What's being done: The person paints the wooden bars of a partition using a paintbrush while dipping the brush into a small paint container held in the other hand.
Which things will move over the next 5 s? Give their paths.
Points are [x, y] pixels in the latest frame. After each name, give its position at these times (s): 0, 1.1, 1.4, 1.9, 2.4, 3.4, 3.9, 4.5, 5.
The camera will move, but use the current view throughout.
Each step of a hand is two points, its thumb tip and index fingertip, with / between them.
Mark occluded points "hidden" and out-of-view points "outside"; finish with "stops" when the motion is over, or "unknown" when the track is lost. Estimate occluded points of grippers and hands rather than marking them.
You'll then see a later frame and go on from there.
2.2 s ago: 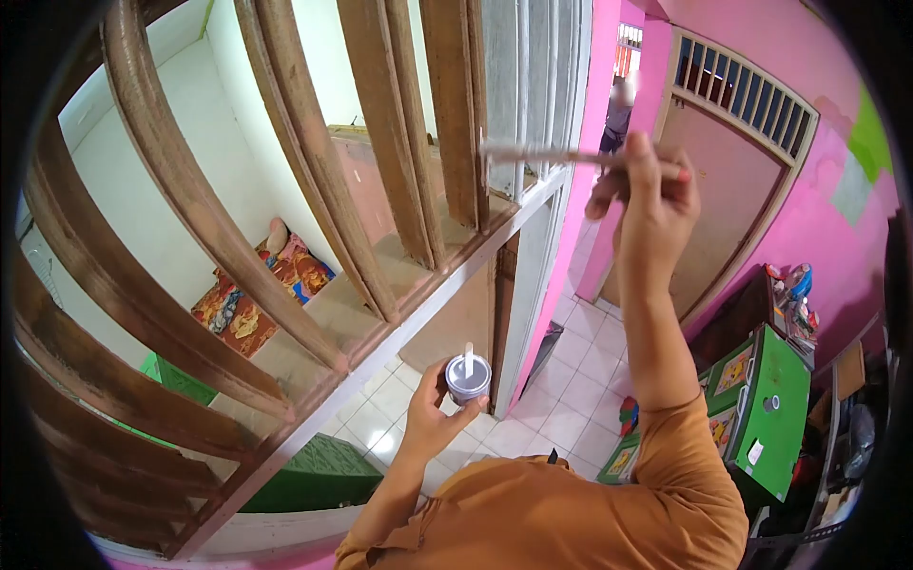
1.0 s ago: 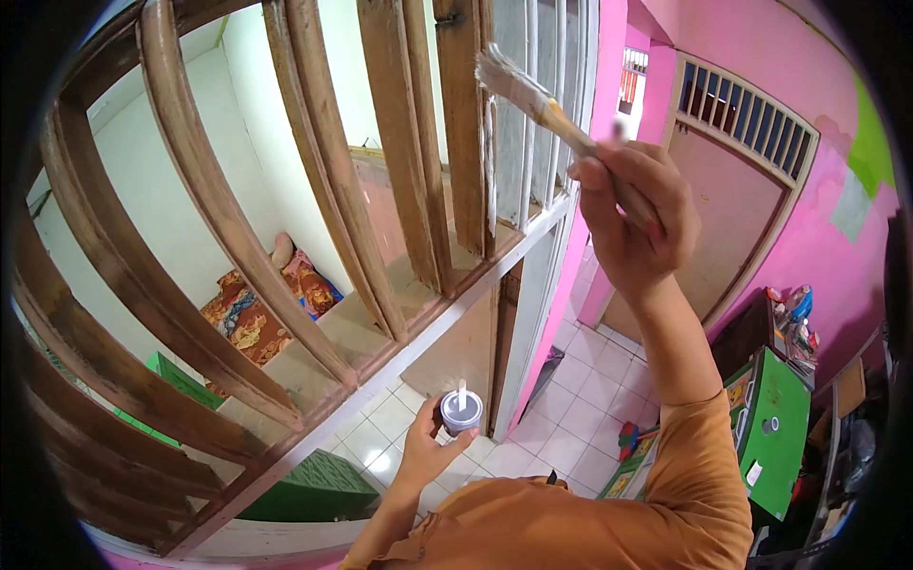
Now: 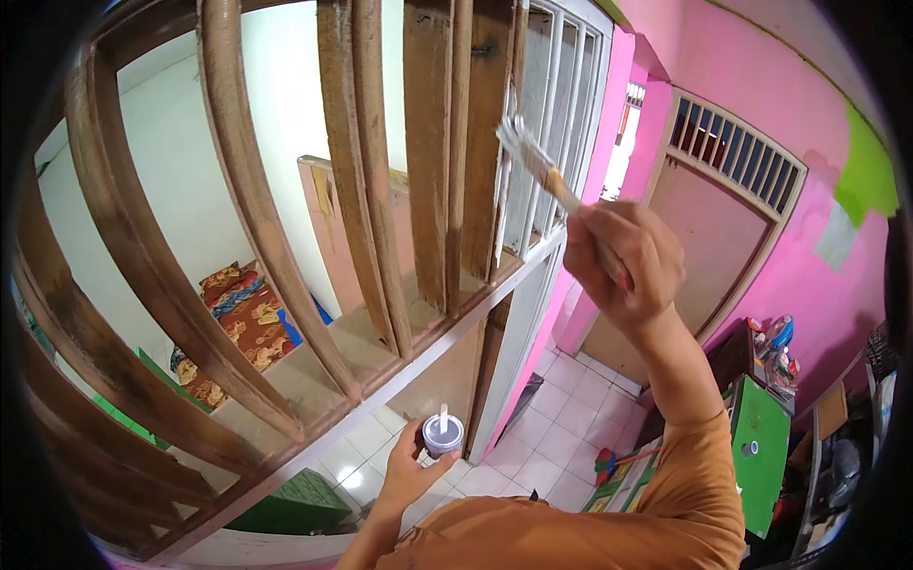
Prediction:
wooden-handled paintbrush: [559, 191] [594, 65] [573, 66] [572, 81] [554, 188] [525, 304] [545, 285] [544, 251] [543, 248]
right hand: [576, 217]/[591, 213] [608, 86]/[627, 81] [586, 86]/[597, 76] [582, 103]/[596, 95] [560, 217]/[572, 207] [538, 327]/[537, 319] [555, 290]/[566, 284] [554, 257]/[567, 253] [556, 253]/[566, 252]

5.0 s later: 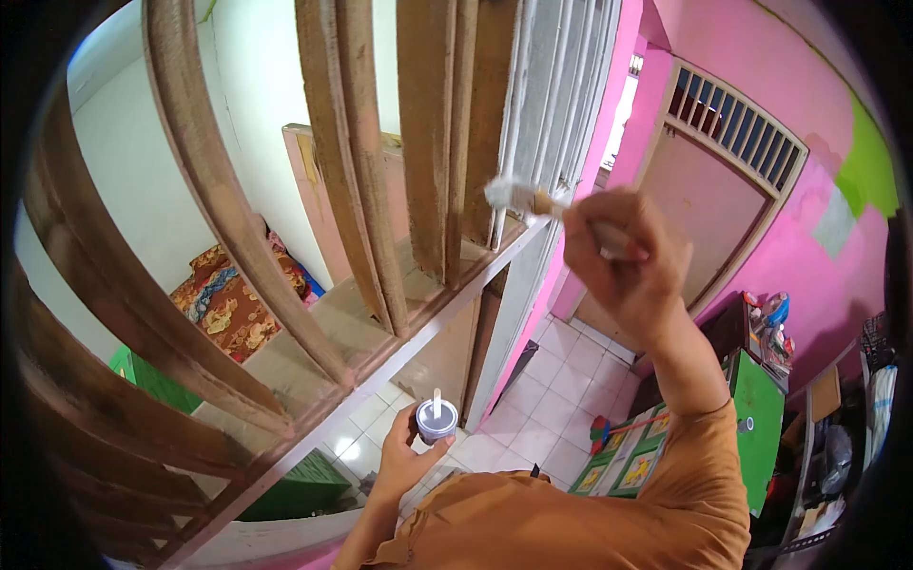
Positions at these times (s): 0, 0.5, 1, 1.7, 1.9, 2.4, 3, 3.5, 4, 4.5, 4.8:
wooden-handled paintbrush: [556, 211] [541, 266] [554, 279] [612, 178] [624, 202] [599, 208] [608, 180] [612, 150] [603, 160] [609, 144] [639, 87]
small paint can: [435, 419] [434, 421] [438, 423] [446, 424] [444, 422] [448, 421] [453, 413] stops
left hand: [452, 440]/[430, 405] [451, 441]/[428, 406] [455, 441]/[435, 408] [464, 443]/[443, 409] [463, 441]/[441, 407] [465, 440]/[445, 407] [472, 432]/[447, 400] stops
right hand: [570, 217]/[583, 216] [557, 289]/[563, 283] [565, 299]/[579, 293] [627, 187]/[638, 182] [652, 204]/[649, 194] [611, 221]/[603, 205] [624, 189]/[605, 179] [637, 166]/[615, 151] [629, 171]/[610, 161] [639, 154]/[615, 144] [669, 104]/[641, 90]

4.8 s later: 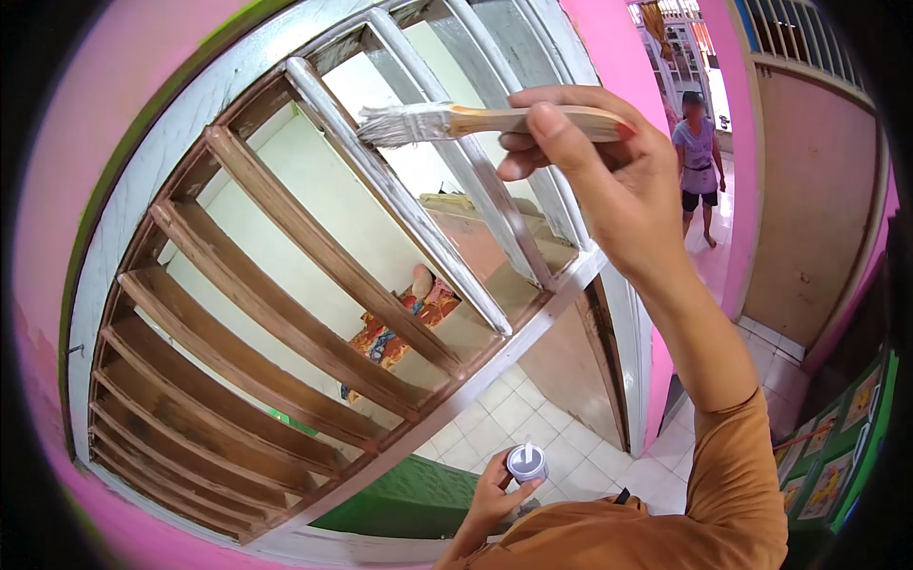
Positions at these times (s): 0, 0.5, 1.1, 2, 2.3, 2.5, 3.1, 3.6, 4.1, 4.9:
wooden-handled paintbrush: [489, 121] [459, 79] [430, 66] [444, 86] [482, 94] [454, 112] [493, 217] [515, 275] [348, 276] [343, 303]
small paint can: [526, 465] [528, 463] [527, 464] [524, 466] [525, 467] [529, 466] [525, 470] [522, 477] [516, 479] [500, 486]
left hand: [539, 482]/[524, 450] [540, 481]/[526, 448] [540, 481]/[525, 449] [537, 483]/[521, 450] [538, 485]/[523, 453] [541, 485]/[527, 451] [538, 488]/[525, 454] [533, 496]/[521, 460] [525, 499]/[513, 464] [509, 506]/[498, 472]
right hand: [543, 111]/[518, 110] [515, 63]/[487, 58] [477, 47]/[462, 50] [489, 59]/[469, 61] [542, 71]/[513, 70] [505, 86]/[479, 84] [530, 209]/[521, 201] [548, 269]/[543, 254] [383, 289]/[341, 290] [364, 316]/[344, 323]

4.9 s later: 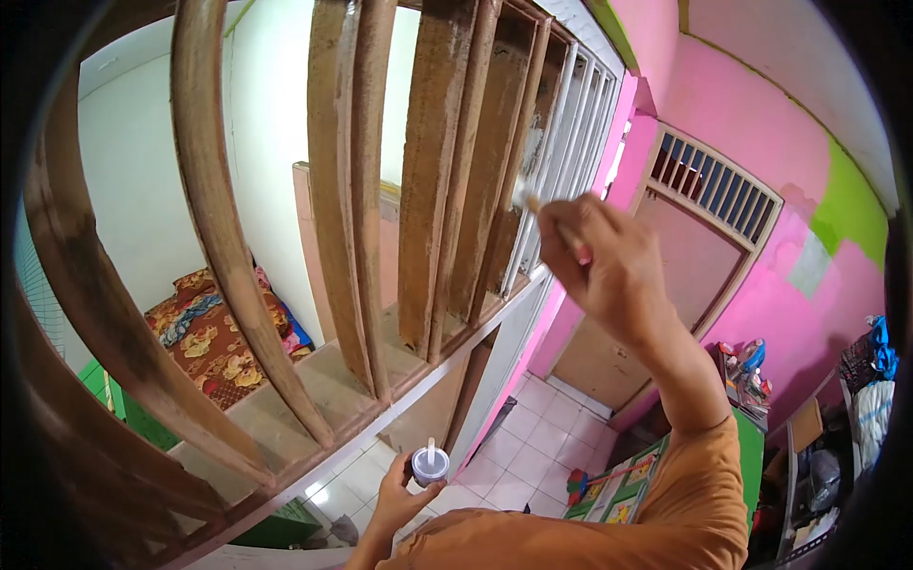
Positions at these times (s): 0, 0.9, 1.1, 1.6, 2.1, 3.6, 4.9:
wooden-handled paintbrush: [542, 214] [554, 193] [584, 134] [587, 109] [587, 77] [572, 140] [530, 279]
right hand: [547, 231]/[561, 227] [565, 211]/[571, 200] [591, 158]/[597, 144] [601, 117]/[606, 108] [619, 113]/[607, 94] [609, 175]/[594, 152] [544, 304]/[536, 285]

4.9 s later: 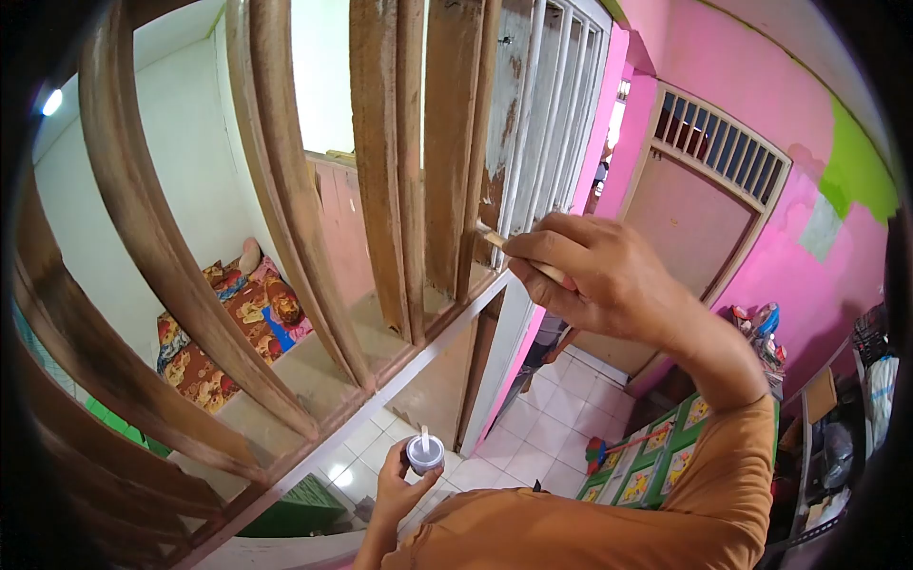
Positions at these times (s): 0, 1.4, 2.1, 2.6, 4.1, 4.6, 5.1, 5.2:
wooden-handled paintbrush: [511, 249] [512, 163] [519, 125] [532, 162] [591, 28] [571, 19] [548, 21] [568, 18]
right hand: [529, 276]/[517, 256] [523, 212]/[535, 188] [530, 166]/[543, 145] [551, 179]/[559, 165] [597, 78]/[598, 44] [579, 66]/[587, 33] [549, 69]/[551, 42] [573, 76]/[571, 50]

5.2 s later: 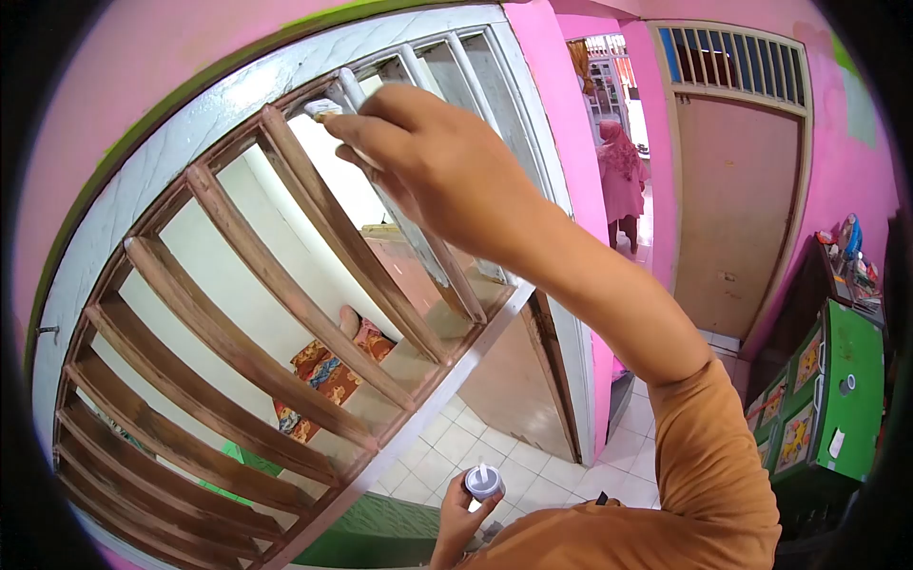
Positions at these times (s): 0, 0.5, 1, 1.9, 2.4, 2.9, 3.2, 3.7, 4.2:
wooden-handled paintbrush: [328, 118] [335, 107] [357, 117] [523, 152] [599, 382] [534, 410] [513, 422] [509, 423] [538, 405]
small paint can: [484, 483] [481, 481] [478, 483] [481, 476] [523, 437] [515, 439] [505, 445] [505, 448] [504, 439]
left hand: [501, 496]/[481, 472] [500, 491]/[478, 468] [496, 495]/[475, 471] [497, 489]/[475, 464] [537, 455]/[514, 423] [529, 455]/[507, 420] [518, 461]/[499, 427] [518, 464]/[498, 430] [518, 456]/[495, 423]
right hand: [374, 160]/[355, 141] [372, 147]/[361, 126] [391, 163]/[365, 132] [560, 186]/[560, 159] [626, 366]/[628, 361] [543, 402]/[543, 397] [514, 416]/[519, 411] [509, 416]/[513, 411] [553, 375]/[551, 385]

